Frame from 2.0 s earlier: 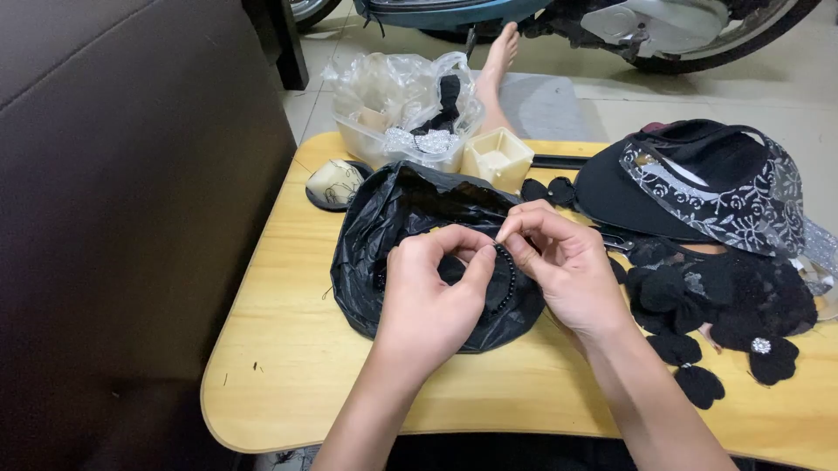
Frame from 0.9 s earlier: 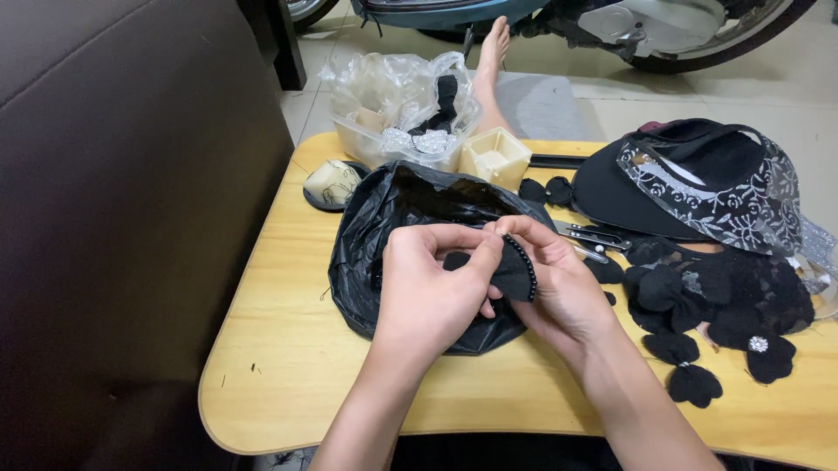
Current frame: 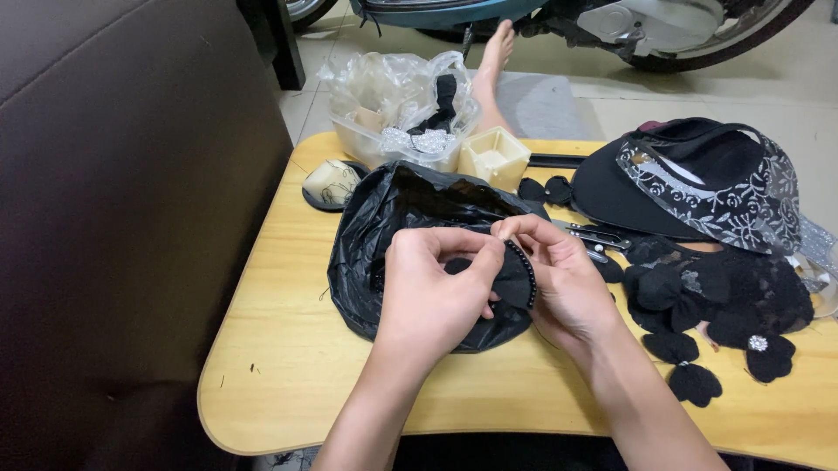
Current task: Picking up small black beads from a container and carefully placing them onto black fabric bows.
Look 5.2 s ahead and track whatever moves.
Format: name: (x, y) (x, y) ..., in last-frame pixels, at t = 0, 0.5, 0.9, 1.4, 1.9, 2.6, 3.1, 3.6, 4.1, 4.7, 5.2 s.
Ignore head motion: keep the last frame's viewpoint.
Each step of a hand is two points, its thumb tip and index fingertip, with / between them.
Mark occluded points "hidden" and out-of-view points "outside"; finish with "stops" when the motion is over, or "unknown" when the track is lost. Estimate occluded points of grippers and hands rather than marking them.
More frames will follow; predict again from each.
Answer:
black fabric bow with beaded edge: (498, 273) (498, 275) (499, 273) (494, 271) (487, 266) (456, 273) (387, 255) (272, 237) (264, 244) (266, 239) (347, 252)
sewing needle with thread: hidden hidden hidden hidden hidden (477, 241) (556, 218) (622, 189) (635, 193) (625, 195) hidden
left hand: (487, 251)/(500, 246) (487, 253)/(502, 246) (489, 252)/(503, 248) (487, 246)/(495, 245) (476, 242)/(486, 241) (484, 257)/(491, 247) (405, 231)/(409, 229) (256, 218)/(255, 212) (248, 230)/(246, 223) (257, 222)/(256, 214) (375, 220)/(376, 208)
right hand: (495, 255)/(505, 237) (497, 250)/(508, 236) (499, 251)/(508, 236) (492, 252)/(493, 229) (520, 226)/(493, 216) (487, 261)/(476, 250) (568, 218)/(547, 228) (628, 189)/(613, 202) (646, 194)/(630, 203) (636, 195)/(621, 211) (513, 232)/(512, 217)

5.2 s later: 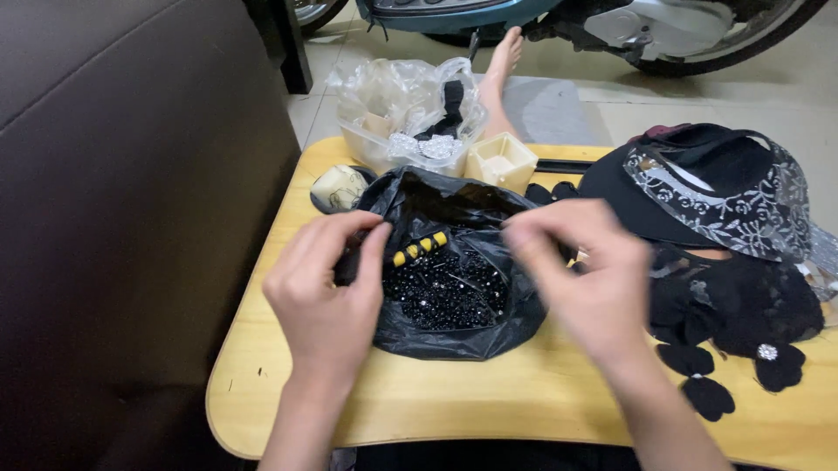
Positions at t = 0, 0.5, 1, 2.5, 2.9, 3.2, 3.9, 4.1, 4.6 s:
black fabric bow with beaded edge: (351, 262) (404, 264) (385, 268) (431, 284) (438, 283) (437, 285) (438, 289) (414, 275) (429, 262)
black metal thread snips: (596, 245) (590, 244) (629, 178) (478, 263) (491, 263) (484, 267) (497, 254) (523, 253) (604, 250)
left hand: (378, 230)/(379, 218) (427, 245)/(433, 236) (417, 244)/(416, 239) (455, 272)/(435, 239) (458, 271)/(440, 240) (459, 270)/(441, 245) (458, 274)/(441, 248) (443, 265)/(429, 247) (445, 245)/(422, 219)
right hand: (516, 240)/(515, 226) (590, 255)/(585, 236) (643, 182)/(636, 178) (487, 248)/(486, 300) (500, 235)/(487, 294) (492, 245)/(496, 300) (506, 231)/(494, 284) (600, 186)/(569, 216) (486, 257)/(489, 196)

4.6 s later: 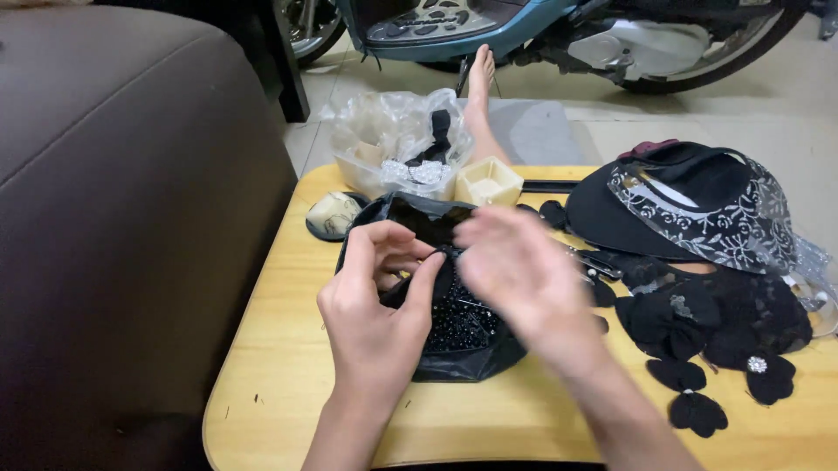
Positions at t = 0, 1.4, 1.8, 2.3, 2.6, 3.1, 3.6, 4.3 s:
black fabric bow with beaded edge: (416, 281) (294, 315) stops
sewing needle with thread: hidden hidden hidden (438, 264) (514, 228) (539, 226) (512, 225) (507, 238)
left hand: (434, 263)/(410, 239) (402, 263)/(417, 271) (413, 263)/(413, 304) (353, 269)/(343, 314) (341, 283)/(338, 329) (346, 286)/(338, 330) (356, 264)/(349, 266) (476, 285)/(478, 295)
right hand: (475, 273)/(477, 213) (407, 303)/(403, 320) (421, 304)/(414, 317) (447, 275)/(441, 296) (520, 237)/(507, 251) (539, 228)/(518, 252) (510, 234)/(506, 254) (504, 248)/(497, 267)

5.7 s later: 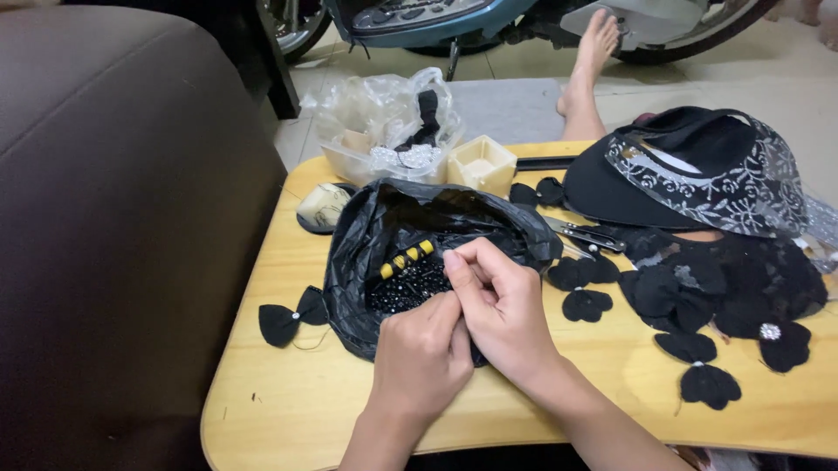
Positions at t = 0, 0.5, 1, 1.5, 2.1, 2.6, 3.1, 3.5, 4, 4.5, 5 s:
sewing needle with thread: (445, 253) (452, 253) (445, 251) (459, 254) (479, 245) (464, 249) (469, 253) (478, 246) (469, 258) (487, 243) (467, 247)
left hand: (456, 316)/(470, 306) (459, 312)/(474, 299) (456, 315)/(467, 303) (463, 307)/(460, 317) (443, 285)/(440, 300) (443, 285)/(442, 296) (440, 282)/(439, 299) (439, 284)/(436, 298) (438, 281)/(435, 298) (428, 292)/(432, 287) (426, 292)/(433, 279)
right hand: (448, 264)/(447, 278) (455, 266)/(452, 281) (449, 264)/(450, 278) (463, 266)/(465, 283) (484, 257)/(476, 253) (473, 263)/(464, 256) (476, 265)/(469, 262) (484, 263)/(484, 269) (478, 271)/(475, 277) (489, 260)/(484, 254) (475, 255)/(466, 255)

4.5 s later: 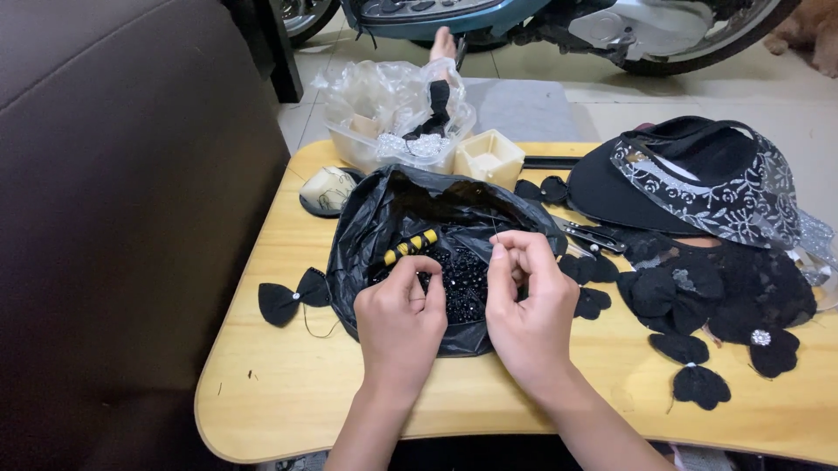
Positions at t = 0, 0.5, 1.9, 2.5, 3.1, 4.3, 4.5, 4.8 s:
sewing needle with thread: (496, 235) (474, 239) (443, 224) (436, 232) (436, 232) (427, 225) (443, 216) (451, 217)
left hand: (433, 282)/(437, 276) (431, 281)/(439, 269) (429, 270)/(425, 272) (438, 280)/(441, 278) (434, 279)/(424, 284) (407, 255)/(406, 267) stops
right hand: (497, 253)/(493, 247) (482, 247)/(473, 247) (445, 228)/(438, 229) (442, 239)/(434, 243) (441, 241)/(436, 247) (429, 236)/(427, 239) (444, 225)/(440, 229) (453, 227)/(450, 232)

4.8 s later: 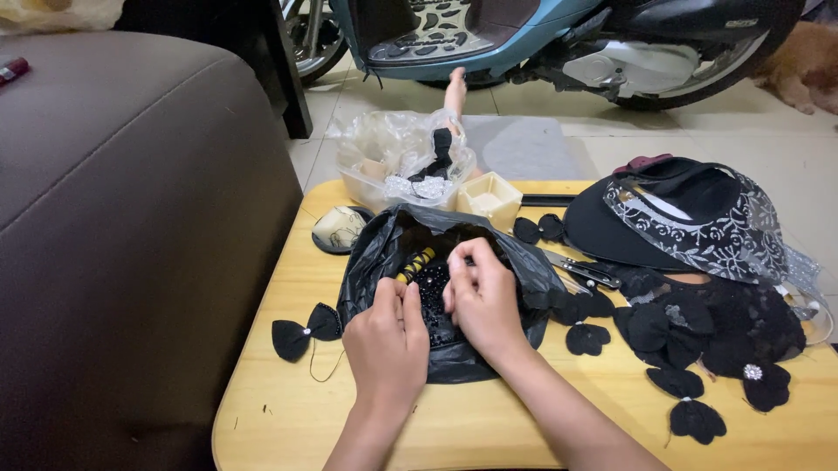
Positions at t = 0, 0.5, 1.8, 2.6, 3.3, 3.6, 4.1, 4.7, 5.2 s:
sewing needle with thread: (453, 253) (426, 262) (460, 240) (460, 242) (498, 232) (489, 238) (441, 257) (444, 253) (483, 235)
left hand: (410, 289)/(411, 303) (413, 287)/(411, 298) (412, 289)/(410, 306) (407, 288)/(413, 308) (409, 289)/(411, 304) (410, 297)/(411, 302) (404, 309)/(417, 312) (410, 312)/(416, 315) (469, 333)/(455, 308)
right hand: (455, 262)/(452, 266) (426, 275)/(424, 279) (456, 254)/(453, 256) (458, 257)/(451, 262) (505, 237)/(497, 237) (495, 242)/(486, 242) (453, 262)/(441, 267) (453, 268)/(447, 271) (490, 246)/(483, 249)

